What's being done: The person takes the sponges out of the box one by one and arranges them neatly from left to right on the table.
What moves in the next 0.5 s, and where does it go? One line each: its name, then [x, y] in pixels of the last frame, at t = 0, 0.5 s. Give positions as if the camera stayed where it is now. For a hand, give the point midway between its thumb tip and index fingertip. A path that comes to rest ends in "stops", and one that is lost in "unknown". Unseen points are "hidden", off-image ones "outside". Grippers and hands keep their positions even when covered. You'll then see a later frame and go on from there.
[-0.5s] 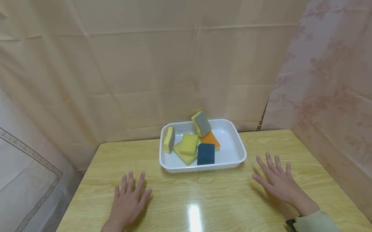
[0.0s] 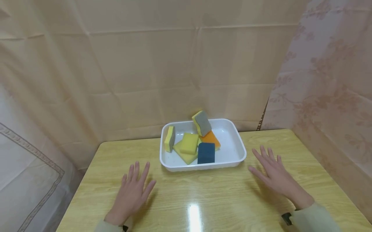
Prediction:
left hand: [153, 172] [166, 152]
right hand: [252, 158] [221, 144]

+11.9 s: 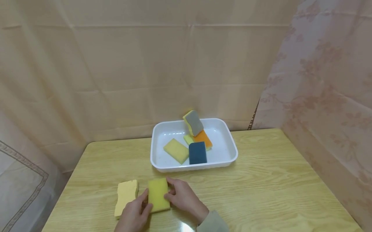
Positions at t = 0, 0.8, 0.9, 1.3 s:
left hand: [151, 197] [161, 176] [166, 168] [170, 150]
right hand: [166, 187] [173, 160] [175, 152] [179, 141]

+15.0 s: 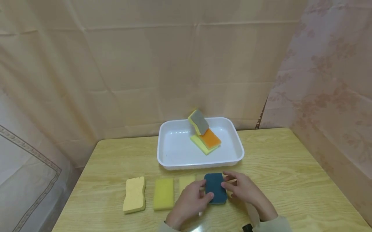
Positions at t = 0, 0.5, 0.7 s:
left hand: [211, 187] [210, 166] [209, 155]
right hand: [222, 179] [218, 159] [216, 149]

